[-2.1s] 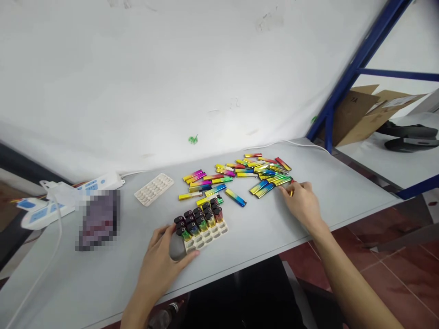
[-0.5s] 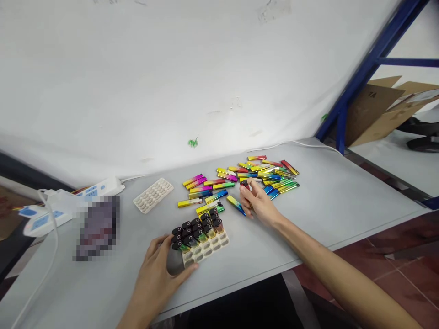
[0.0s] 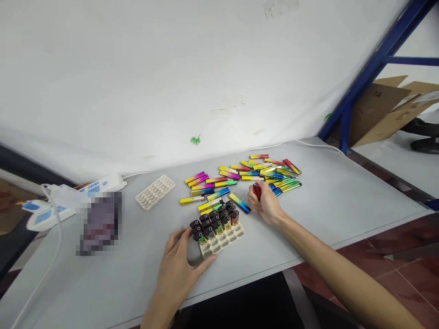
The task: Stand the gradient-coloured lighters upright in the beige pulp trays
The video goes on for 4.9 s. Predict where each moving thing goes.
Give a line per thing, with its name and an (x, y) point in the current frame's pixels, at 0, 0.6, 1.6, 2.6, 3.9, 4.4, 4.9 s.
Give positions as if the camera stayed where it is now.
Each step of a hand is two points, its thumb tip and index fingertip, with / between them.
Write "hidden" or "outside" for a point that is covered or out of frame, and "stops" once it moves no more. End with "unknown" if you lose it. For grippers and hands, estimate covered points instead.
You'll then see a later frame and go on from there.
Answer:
red-gold gradient lighter: (257, 191) (258, 189) (205, 246) (201, 250) stops
magenta-gold gradient lighter: (230, 175) (230, 175) (230, 175) (230, 175) (230, 175) (237, 184) (242, 187)
right hand: (254, 179)/(259, 199) (259, 175)/(255, 196) (207, 254)/(205, 248) (225, 214)/(220, 205) (243, 178)/(242, 174) (231, 183)/(227, 184) (240, 174)/(244, 194)

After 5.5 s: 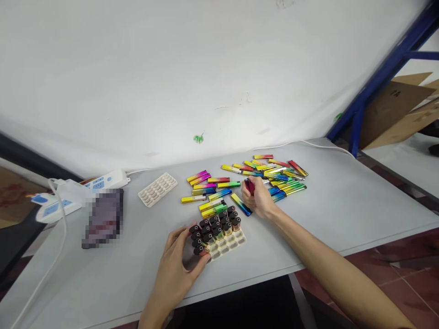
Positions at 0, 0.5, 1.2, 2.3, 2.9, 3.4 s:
magenta-gold gradient lighter: (250, 186) (249, 187) (242, 205) (212, 247) stops
left hand: (203, 250)/(195, 227) (203, 251)/(196, 228) (205, 251)/(197, 227) (207, 252)/(198, 226) (214, 248)/(198, 215) (215, 250)/(199, 215)
right hand: (246, 177)/(251, 194) (246, 174)/(251, 194) (244, 206)/(241, 201) (225, 256)/(209, 254) (216, 245)/(212, 242) (212, 184)/(209, 186)

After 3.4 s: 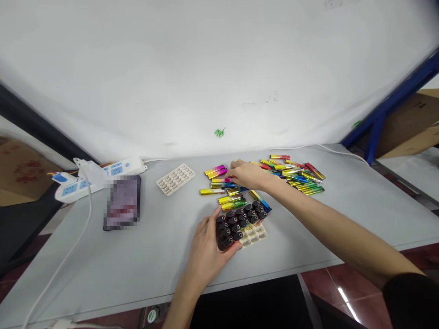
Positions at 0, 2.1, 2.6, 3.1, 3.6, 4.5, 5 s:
magenta-gold gradient lighter: (224, 180) (265, 184) (263, 175) (261, 228) (248, 232) stops
right hand: (231, 178)/(227, 179) (265, 172)/(266, 191) (259, 174)/(258, 176) (266, 239)/(264, 227) (252, 240)/(251, 240) (219, 174)/(215, 171) (218, 170)/(218, 168)

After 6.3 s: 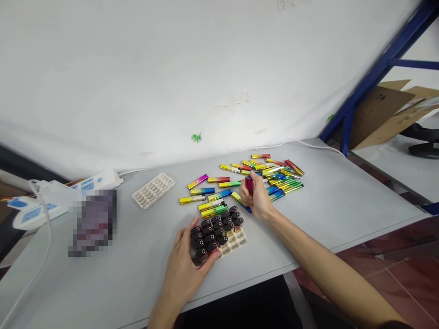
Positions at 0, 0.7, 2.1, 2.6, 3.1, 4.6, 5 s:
magenta-gold gradient lighter: (250, 186) (241, 181) (232, 236) stops
magenta-gold gradient lighter: (198, 182) (198, 182) (198, 182) (208, 174) (250, 182) (251, 185) (251, 186)
left hand: (212, 246)/(196, 218) (213, 247)/(197, 218) (214, 260)/(191, 228) (211, 259)/(191, 227) (211, 257)/(190, 230) stops
right hand: (249, 170)/(250, 194) (241, 180)/(239, 188) (211, 180)/(209, 178) (206, 171)/(211, 171) (250, 166)/(247, 189) (249, 170)/(252, 194) (250, 170)/(252, 194)

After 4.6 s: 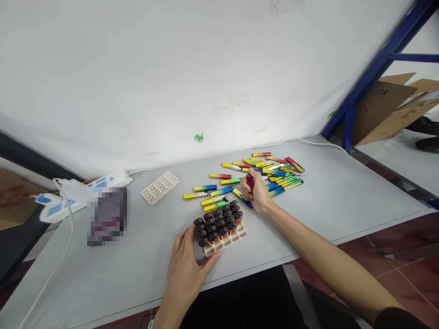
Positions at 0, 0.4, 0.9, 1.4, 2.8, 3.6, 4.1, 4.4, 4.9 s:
magenta-gold gradient lighter: (250, 181) (251, 182) (247, 191) (243, 219) (241, 223) stops
blue-gold gradient lighter: (243, 198) (243, 198) (243, 198) (243, 198) (259, 201) (261, 199) (265, 203) stops
right hand: (249, 166)/(251, 189) (249, 167)/(251, 189) (243, 192)/(244, 191) (246, 225)/(245, 214) (258, 190)/(252, 207) (258, 197)/(257, 205) unknown

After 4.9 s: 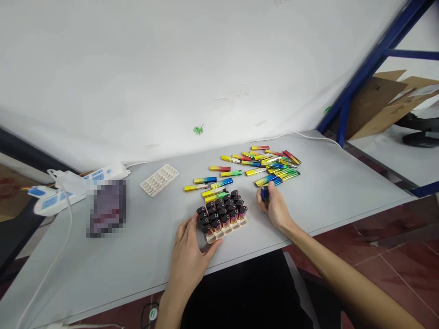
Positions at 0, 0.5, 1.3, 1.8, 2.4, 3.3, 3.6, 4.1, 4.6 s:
blue-gold gradient lighter: (265, 194) (236, 229) (210, 235) stops
blue-gold gradient lighter: (276, 182) (276, 182) (276, 182) (274, 189) (254, 187) (263, 195) (264, 194) (257, 213) (220, 233)
right hand: (269, 183)/(259, 201) (234, 242)/(234, 227) (212, 244)/(219, 235) (268, 190)/(272, 189) (251, 189)/(247, 193) (261, 182)/(261, 204) (265, 182)/(258, 201) (254, 218)/(254, 208) (225, 243)/(216, 232)

